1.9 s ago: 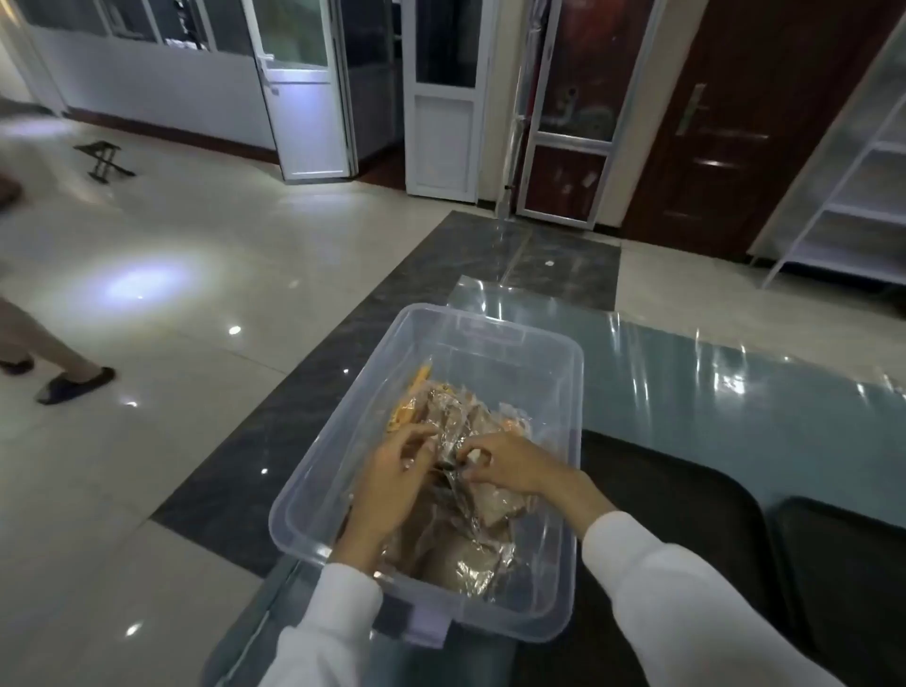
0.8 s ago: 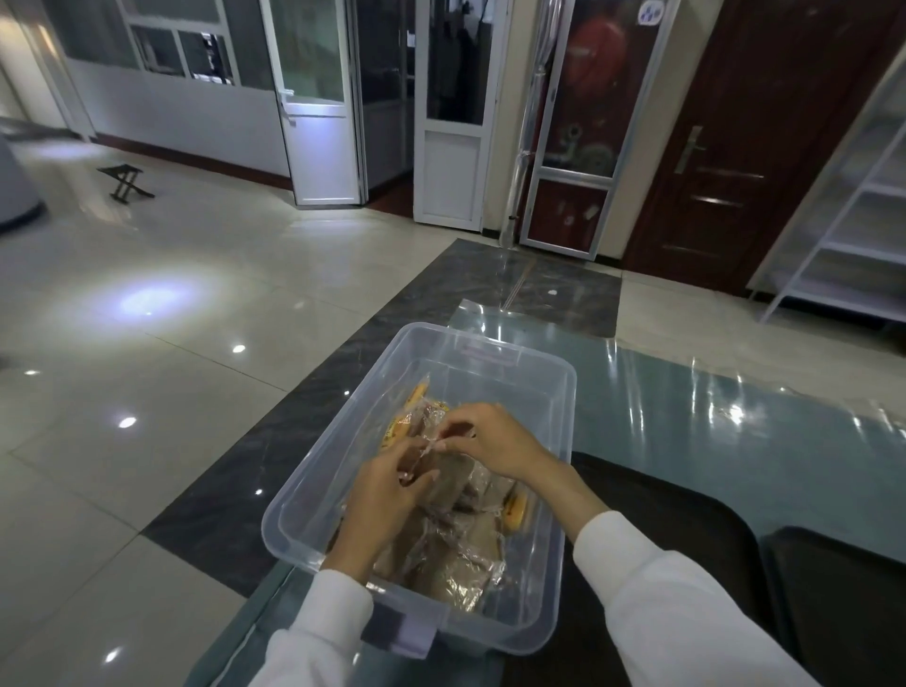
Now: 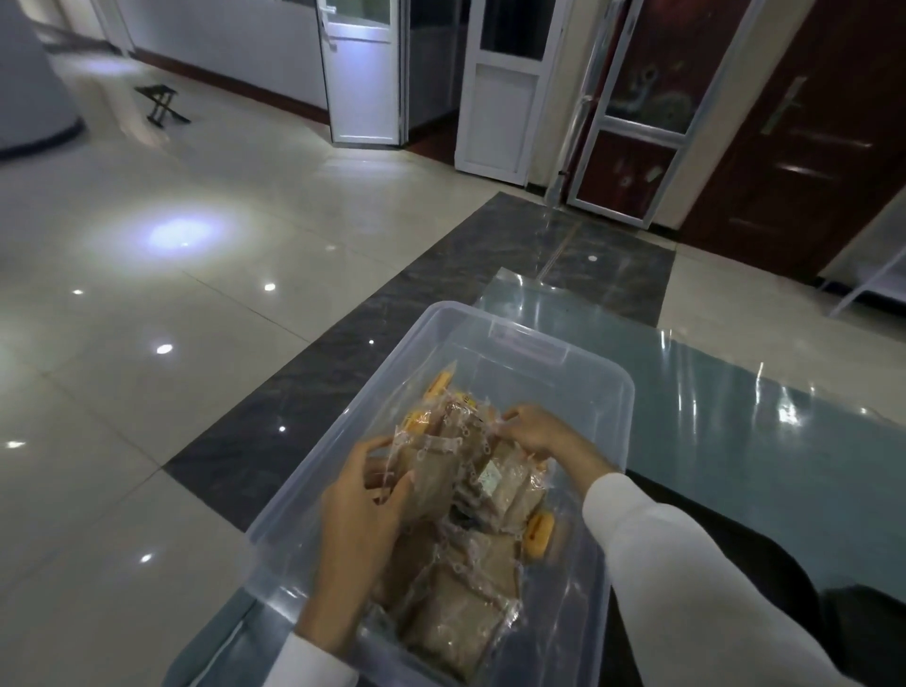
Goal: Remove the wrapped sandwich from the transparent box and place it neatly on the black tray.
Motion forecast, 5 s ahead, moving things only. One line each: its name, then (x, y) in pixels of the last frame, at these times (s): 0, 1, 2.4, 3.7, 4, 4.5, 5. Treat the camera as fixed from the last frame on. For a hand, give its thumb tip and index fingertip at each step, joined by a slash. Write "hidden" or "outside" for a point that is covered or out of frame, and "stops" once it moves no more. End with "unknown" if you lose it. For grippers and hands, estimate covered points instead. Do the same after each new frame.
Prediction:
wrapped brown sandwich: (429, 479) (494, 452) outside outside outside stops
wrapped brown sandwich: (503, 479) (606, 417) outside outside outside stops
left hand: (416, 473)/(399, 443) (475, 452)/(456, 425) outside outside outside outside/(658, 675) (436, 523)/(445, 507)
right hand: (488, 425)/(500, 426) (659, 405)/(669, 414) outside outside outside (724, 657)/(707, 644) (476, 543)/(467, 526)

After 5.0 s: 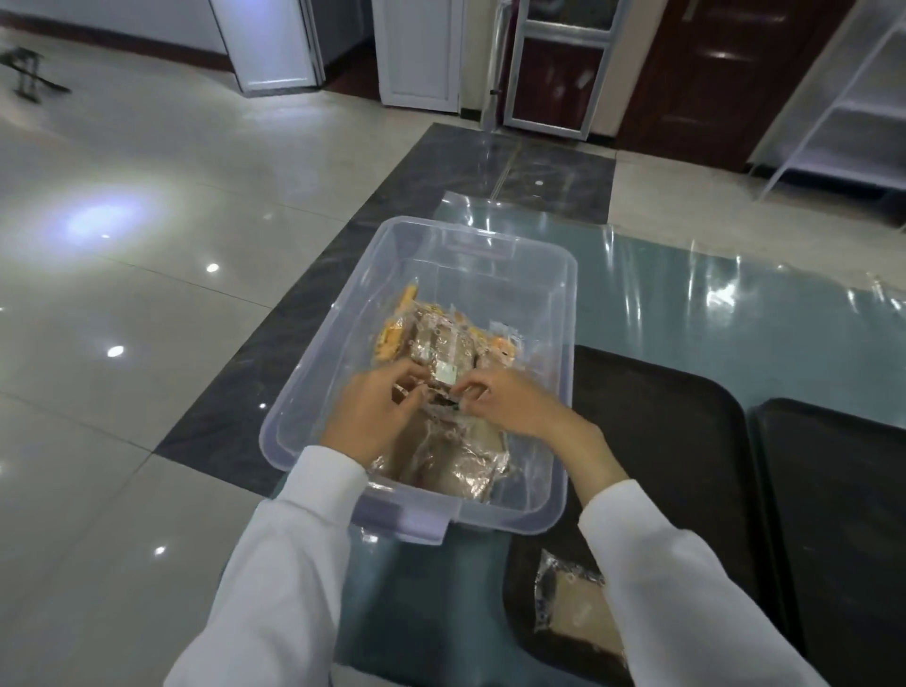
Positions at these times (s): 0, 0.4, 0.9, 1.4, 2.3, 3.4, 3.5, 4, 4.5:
wrapped brown sandwich: (464, 467) (456, 470) (436, 423) (391, 369) (388, 341) (687, 499) (673, 521) (596, 576) (591, 581)
wrapped brown sandwich: hidden hidden hidden (418, 444) (444, 412) (814, 554) (796, 577) (728, 633) (729, 640)
left hand: (423, 390)/(429, 377) (406, 371)/(411, 354) (434, 391)/(429, 371) (392, 356)/(380, 337) (374, 330)/(351, 314) (693, 489)/(665, 449) (678, 514)/(652, 476) (598, 576)/(573, 545) (600, 598)/(562, 522)
right hand: (460, 402)/(451, 394) (428, 437)/(435, 427) (445, 378)/(445, 379) (461, 393)/(453, 395) (485, 376)/(478, 383) (850, 558)/(863, 567) (832, 587)/(841, 595) (769, 654)/(770, 660) (768, 653)/(767, 644)

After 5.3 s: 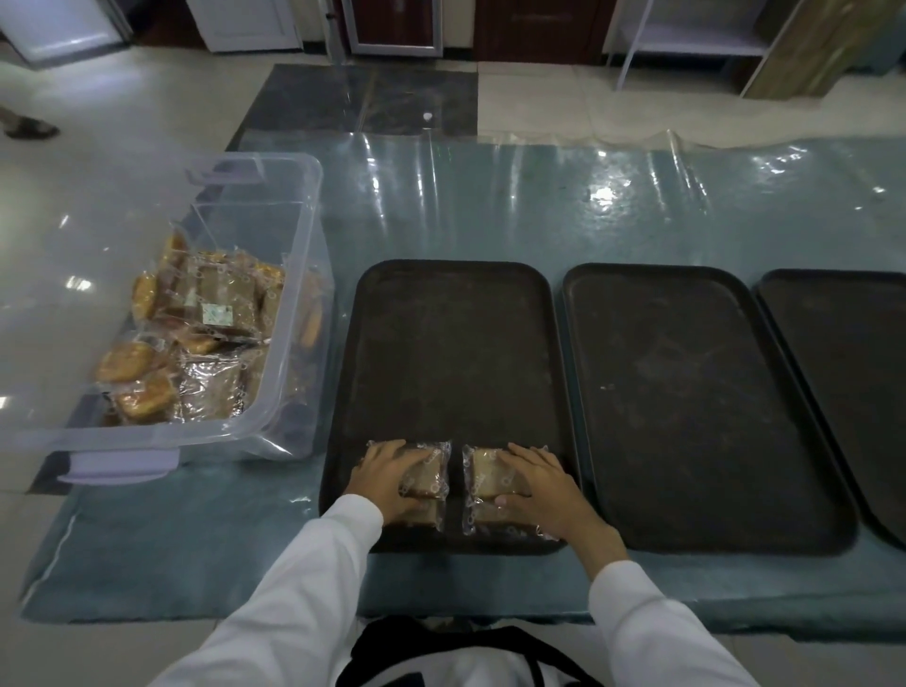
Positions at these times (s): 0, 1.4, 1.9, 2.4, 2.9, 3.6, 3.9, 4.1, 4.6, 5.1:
wrapped brown sandwich: (211, 388) (211, 388) (211, 388) (211, 388) (204, 403) (130, 323) (90, 311) (90, 313) (92, 311) (54, 295)
wrapped brown sandwich: hidden (268, 379) (268, 379) (268, 379) (268, 379) (268, 379) (268, 379) (268, 379) (264, 398) (196, 348)
left hand: (428, 505)/(427, 449) (342, 392)/(352, 371) (144, 327)/(154, 306) (108, 317)/(120, 302) (108, 317)/(119, 306) (119, 312)/(104, 276) (84, 301)/(67, 280) (84, 301)/(64, 281) (82, 302)/(69, 284) (45, 284)/(30, 269)
right hand: (497, 499)/(500, 449) (445, 354)/(434, 344) (241, 284)/(230, 283) (198, 352)/(211, 350) (220, 369)/(235, 363) (158, 290)/(168, 281) (211, 275)/(210, 291) (262, 318)/(262, 329) (273, 364)/(286, 352) (239, 312)/(227, 309)

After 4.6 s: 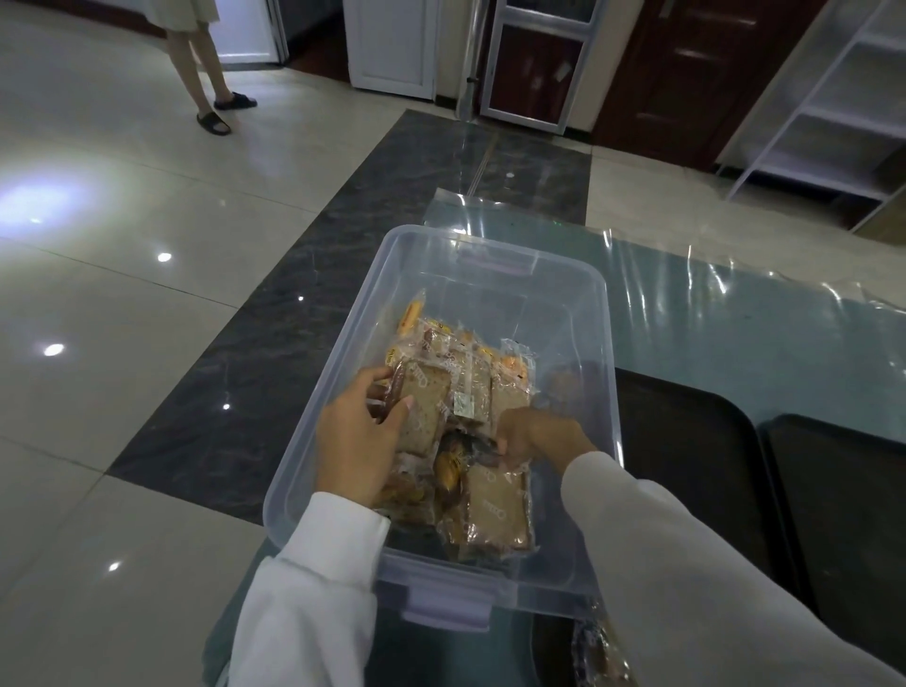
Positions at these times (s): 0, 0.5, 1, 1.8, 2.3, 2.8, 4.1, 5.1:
wrapped brown sandwich: (419, 407) (412, 390) (521, 356) (705, 570) (644, 611) (630, 592) (615, 597) (610, 594)
wrapped brown sandwich: (497, 507) (496, 463) (636, 369) (819, 586) (755, 650) (756, 650) (767, 654) outside
left hand: (410, 394)/(391, 367) (403, 379)/(387, 357) (520, 343)/(497, 316) (741, 566)/(735, 543) (681, 607)/(679, 591) (683, 651)/(665, 584) (687, 659)/(664, 587) (765, 580)/(755, 559)
right hand: (503, 466)/(512, 453) (523, 422)/(524, 423) (675, 349)/(683, 357) (861, 601)/(857, 603) (797, 669)/(795, 670) (793, 670)/(794, 674) (741, 657)/(720, 611) (792, 527)/(779, 517)

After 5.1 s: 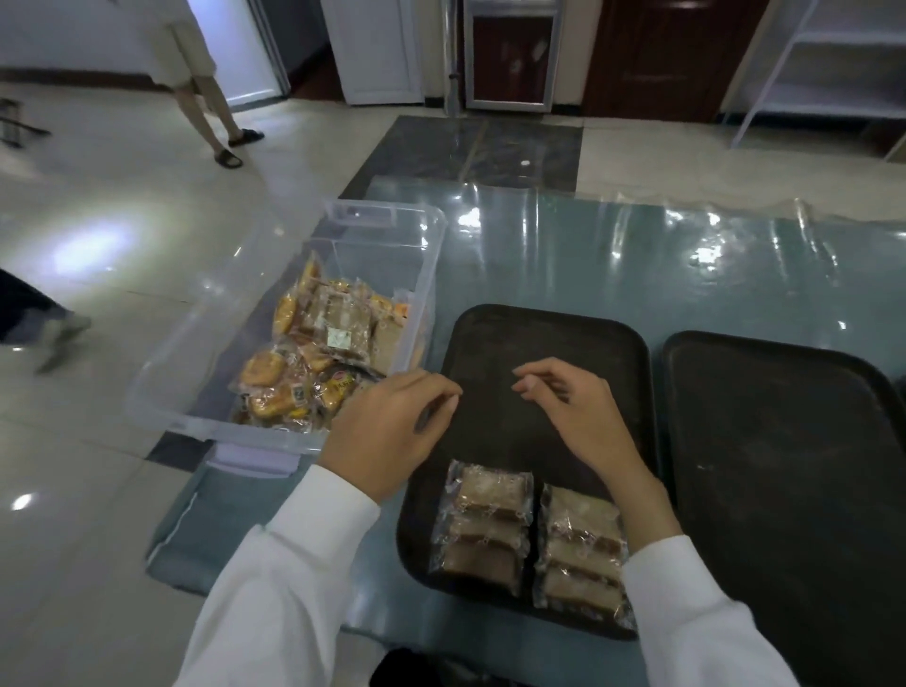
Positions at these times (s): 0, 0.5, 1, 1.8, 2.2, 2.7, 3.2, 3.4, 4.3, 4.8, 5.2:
wrapped brown sandwich: (344, 323) (344, 323) (344, 323) (328, 323) (296, 304) (277, 331) (281, 316) (252, 308) (247, 298) (237, 302) (233, 293)
wrapped brown sandwich: hidden hidden hidden hidden hidden hidden hidden (268, 272) (312, 289) (294, 275) (318, 246)
left hand: (449, 404)/(453, 393) (312, 354)/(322, 349) (274, 326)/(286, 323) (261, 313)/(270, 313) (263, 308)/(270, 300) (255, 288)/(275, 295) (249, 294)/(242, 280) (244, 291)/(230, 272) (244, 289)/(246, 281) (239, 285)/(226, 271) (227, 265)/(211, 250)
right hand: (529, 382)/(518, 375) (387, 321)/(376, 315) (330, 324)/(331, 327) (321, 363)/(333, 286) (277, 335)/(316, 277) (276, 326)/(285, 305) (317, 313)/(328, 300) (331, 299)/(332, 296) (331, 286)/(331, 284) (338, 278)/(341, 269) (367, 229)/(372, 230)

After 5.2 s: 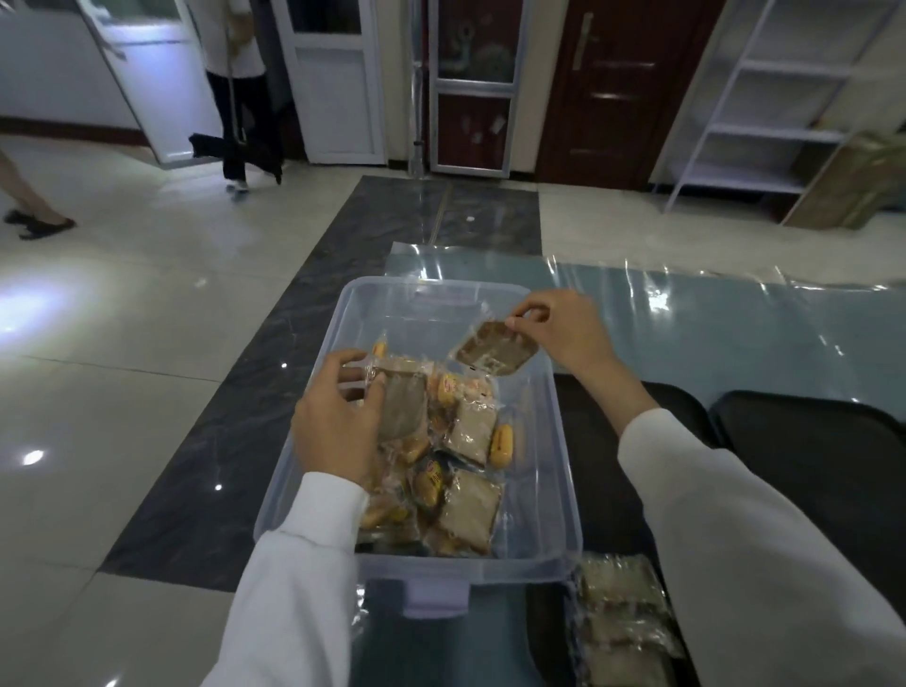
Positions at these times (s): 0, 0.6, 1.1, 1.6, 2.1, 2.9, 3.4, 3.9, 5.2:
wrapped brown sandwich: (401, 402) (562, 391) (710, 456) (663, 543) (623, 555) (627, 560) (630, 560) (684, 560) hidden
wrapped brown sandwich: (495, 347) (667, 365) (770, 450) (758, 545) (731, 567) (722, 566) (723, 567) (766, 569) hidden
left hand: (387, 370)/(369, 354) (529, 356)/(509, 338) (665, 428)/(643, 412) (621, 518)/(609, 504) (581, 532)/(571, 514) (639, 556)/(621, 531) (648, 563)/(628, 535) (683, 534)/(668, 517) (422, 412)/(428, 412)
right hand: (508, 321)/(511, 321) (668, 347)/(672, 349) (776, 430)/(769, 424) (779, 540)/(767, 529) (754, 569)/(738, 566) (709, 570)/(690, 545) (715, 566)/(696, 550) (701, 489)/(687, 481) (481, 370)/(474, 375)

